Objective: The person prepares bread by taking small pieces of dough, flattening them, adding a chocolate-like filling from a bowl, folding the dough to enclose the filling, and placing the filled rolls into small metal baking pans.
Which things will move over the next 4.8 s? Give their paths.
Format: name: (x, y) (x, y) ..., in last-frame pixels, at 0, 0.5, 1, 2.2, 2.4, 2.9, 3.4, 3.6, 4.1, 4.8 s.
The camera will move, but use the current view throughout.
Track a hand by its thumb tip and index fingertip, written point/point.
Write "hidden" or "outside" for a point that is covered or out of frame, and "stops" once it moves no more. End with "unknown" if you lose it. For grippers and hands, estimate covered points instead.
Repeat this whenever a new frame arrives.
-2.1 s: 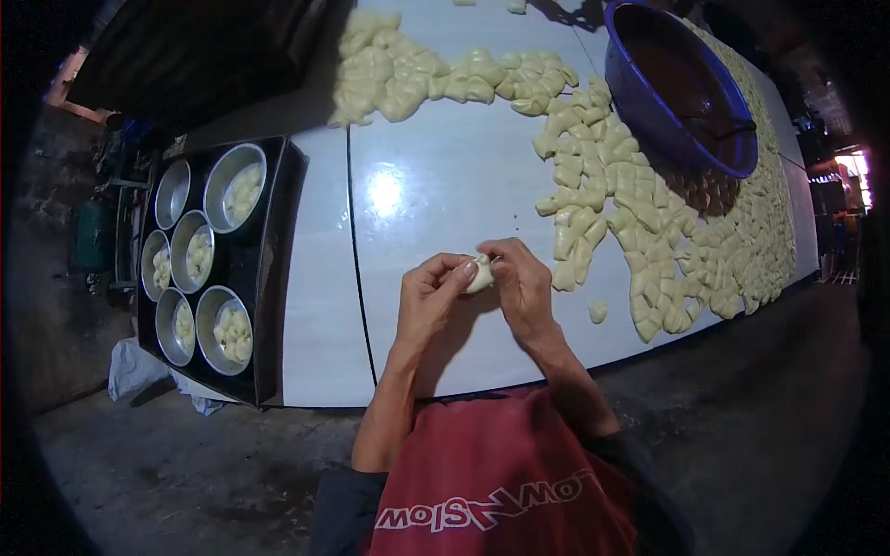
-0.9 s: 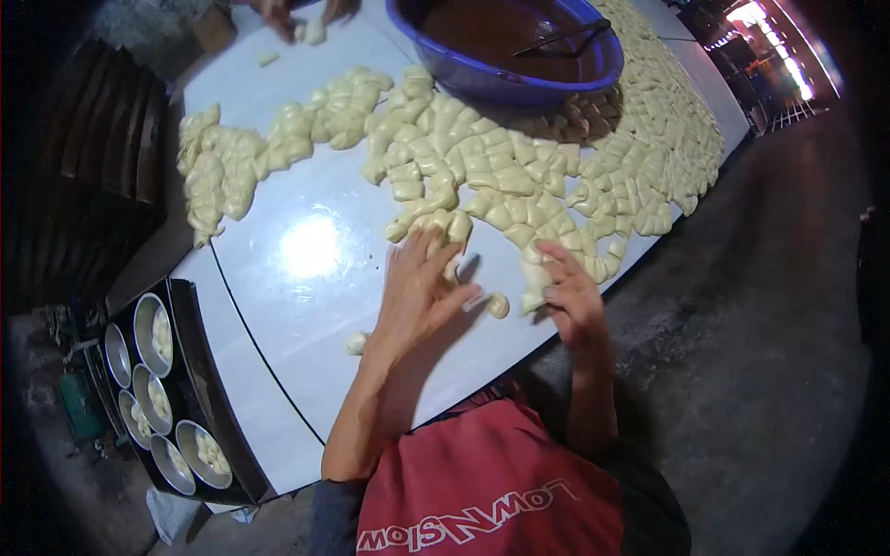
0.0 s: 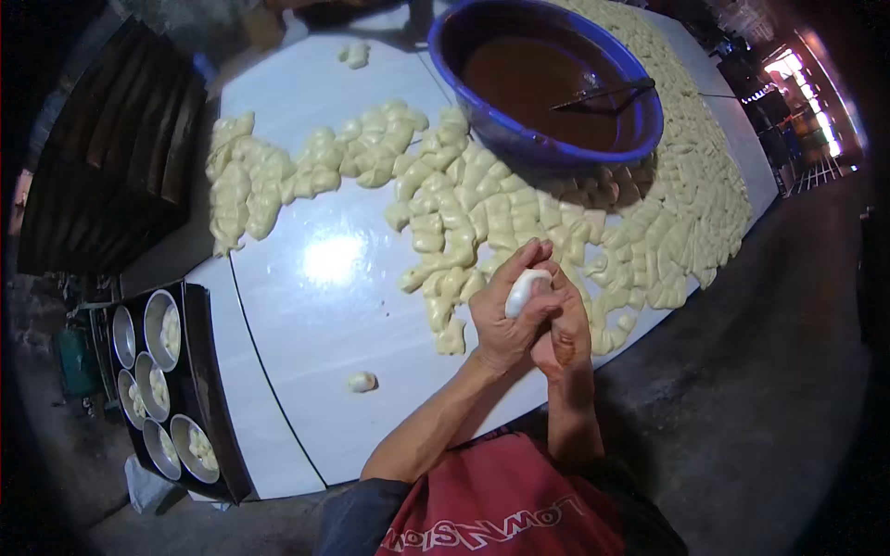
small pale dough piece: (526, 292) (537, 114) (544, 121) (394, 330) (392, 330) (405, 345) (375, 356) (356, 366) (355, 374) (362, 377)
small pale dough piece: hidden hidden hidden hidden hidden hidden hidden hidden (439, 342) (498, 347)
left hand: (552, 299)/(525, 238) (486, 250)/(468, 218) (496, 238)/(496, 224) (377, 293)/(386, 285) (383, 307)/(390, 296) (399, 338)/(410, 321) (370, 340)/(374, 331) (343, 339)/(361, 335) (367, 376)/(350, 345) (494, 360)/(485, 337)
right hand: (540, 286)/(529, 268) (535, 118)/(538, 113) (535, 98)/(534, 103) (395, 312)/(385, 297) (404, 339)/(389, 313) (401, 323)/(413, 318) (389, 347)/(385, 328) (374, 366)/(365, 341) (423, 342)/(431, 321) (508, 353)/(503, 323)

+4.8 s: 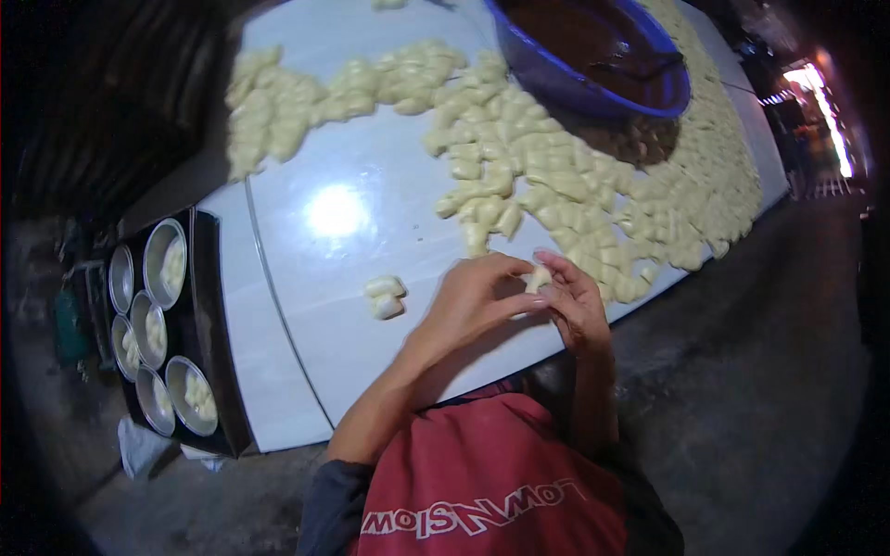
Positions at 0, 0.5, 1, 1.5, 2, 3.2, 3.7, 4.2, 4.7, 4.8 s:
small pale dough piece: (538, 279) (566, 229) (593, 73) (589, 56) (459, 179) (382, 259) (408, 292) stops
small pale dough piece: hidden hidden hidden hidden hidden hidden (484, 241) (489, 244) (522, 276) (523, 256)
left hand: (536, 291)/(526, 267) (589, 256)/(566, 184) (544, 198)/(536, 183) (545, 184)/(536, 174) (434, 182)/(439, 174) (384, 252)/(387, 243) (401, 306)/(385, 270) (461, 237)/(477, 216) (520, 261)/(517, 254) (518, 251)/(511, 247)
right hand: (548, 287)/(542, 257) (565, 228)/(560, 201) (583, 69)/(584, 71) (572, 41)/(568, 47) (480, 170)/(474, 144) (386, 238)/(391, 221) (427, 289)/(429, 282) (481, 247)/(492, 232) (523, 275)/(522, 243) (519, 267)/(522, 243)

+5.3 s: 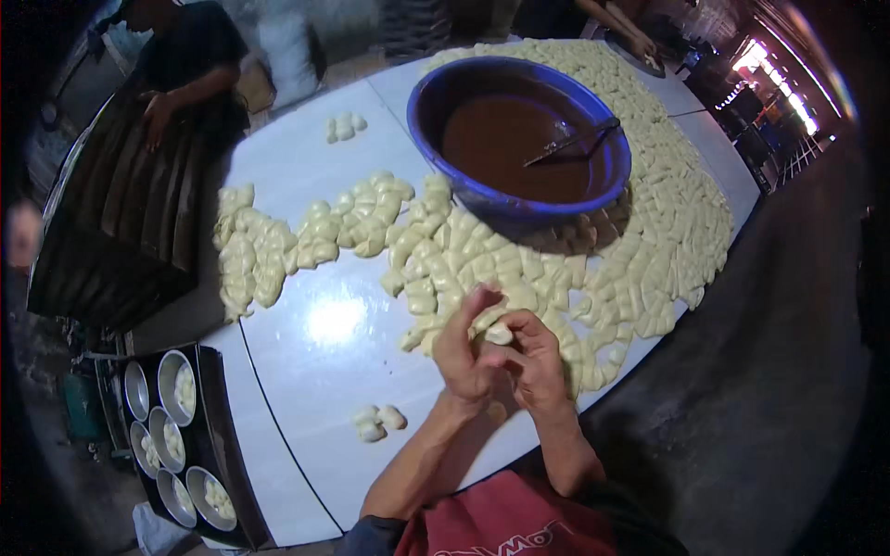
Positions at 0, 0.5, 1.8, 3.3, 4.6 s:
small pale dough piece: (498, 332) (517, 175) (369, 341) (340, 428) (349, 433)
left hand: (508, 353)/(475, 285) (493, 292)/(480, 270) (363, 348)/(362, 335) (308, 420)/(310, 402) (451, 350)/(454, 338)
right hand: (489, 347)/(497, 325) (515, 165)/(515, 163) (380, 353)/(369, 335) (342, 424)/(333, 413) (489, 360)/(500, 342)

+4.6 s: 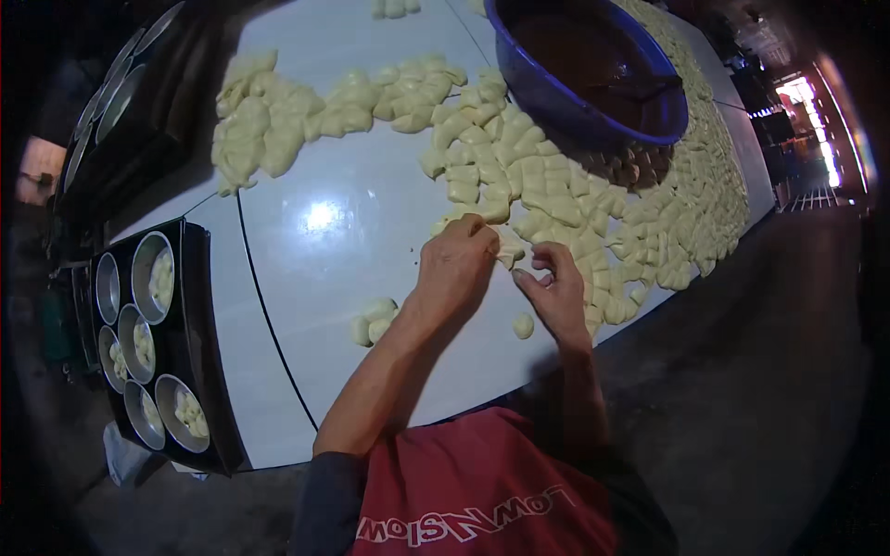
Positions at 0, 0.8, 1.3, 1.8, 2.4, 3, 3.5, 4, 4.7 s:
small pale dough piece: (509, 247) (535, 255) (533, 261) (564, 254) (589, 242) (602, 107) (610, 105) (601, 128) (606, 140)
left hand: (486, 251)/(492, 239) (506, 259)/(514, 250) (508, 260)/(507, 260) (532, 286)/(530, 215) (605, 258)/(575, 182) (572, 228)/(561, 197) (553, 215)/(544, 200) (527, 200)/(532, 194) (559, 198)/(563, 191)
right hand: (519, 271)/(534, 255) (522, 257)/(523, 246) (522, 262)/(525, 253) (568, 264)/(562, 239) (592, 236)/(586, 219) (601, 93)/(597, 88) (602, 85)/(599, 91) (611, 102)/(609, 105) (607, 103)/(599, 108)

